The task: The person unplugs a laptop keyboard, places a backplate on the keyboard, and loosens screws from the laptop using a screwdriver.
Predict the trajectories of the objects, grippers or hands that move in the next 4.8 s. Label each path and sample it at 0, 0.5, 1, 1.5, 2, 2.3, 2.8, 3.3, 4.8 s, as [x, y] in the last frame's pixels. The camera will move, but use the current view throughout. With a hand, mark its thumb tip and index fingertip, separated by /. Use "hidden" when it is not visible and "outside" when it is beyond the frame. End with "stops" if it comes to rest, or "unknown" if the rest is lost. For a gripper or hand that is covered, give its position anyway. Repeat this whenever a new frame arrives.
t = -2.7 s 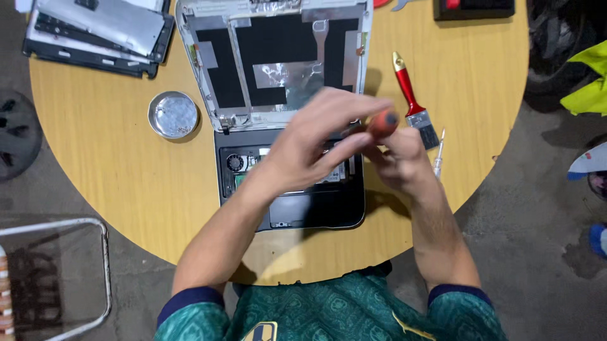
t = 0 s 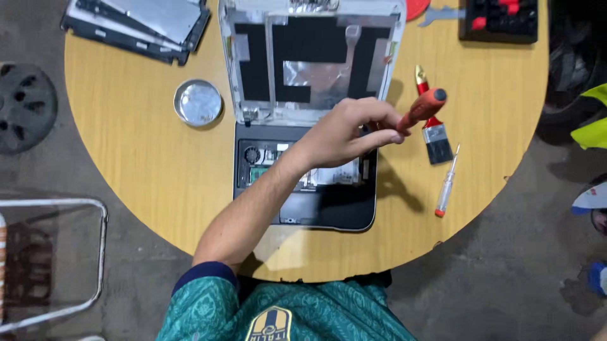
large orange-handled screwdriver: [410, 118] [415, 118] [406, 117] [407, 122] [407, 119] [405, 115] [405, 126] [421, 141] [488, 109]
left hand: [402, 138]/[406, 134] [404, 136]/[408, 132] [401, 137]/[405, 135] [402, 138]/[405, 133] [400, 137]/[403, 133] [399, 140]/[401, 136] [391, 142]/[373, 138] [390, 154]/[399, 150] [342, 166]/[345, 153]

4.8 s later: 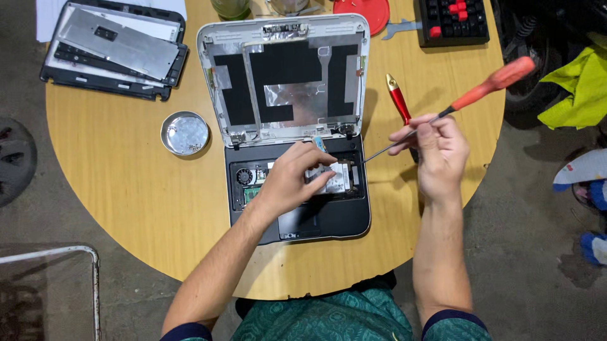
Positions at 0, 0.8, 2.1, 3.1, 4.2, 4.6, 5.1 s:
large orange-handled screwdriver: [455, 106] [419, 123] [374, 143] [449, 110] [402, 102] [428, 158] [427, 163]
left hand: [333, 176]/[334, 163] [334, 178]/[336, 170] [358, 163]/[354, 158] [351, 178]/[353, 156] [187, 143]/[185, 146] [192, 139]/[190, 146] [332, 173]/[335, 167]
right hand: [425, 125]/[414, 124] [386, 140]/[378, 139] [360, 157]/[362, 150] [404, 128]/[407, 125] [372, 122]/[382, 124] [388, 167]/[391, 167] [387, 172]/[389, 172]

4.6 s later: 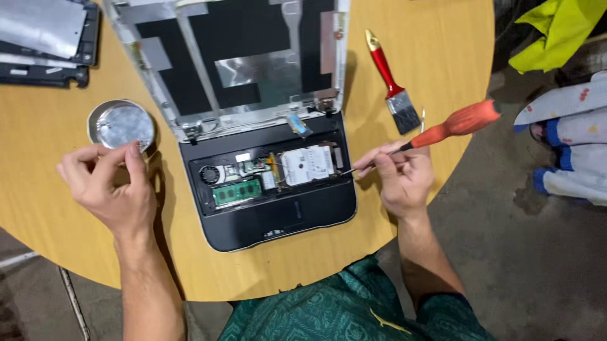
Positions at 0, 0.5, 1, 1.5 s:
large orange-handled screwdriver: [425, 139] [421, 143] [410, 158] [383, 167]
left hand: [133, 139]/[133, 146] [319, 172]/[322, 165] [410, 183]/[435, 158] [396, 192]/[383, 174]
right hand: [380, 152]/[382, 152] [378, 157]/[379, 155] [370, 168]/[370, 170] [362, 173]/[358, 180]

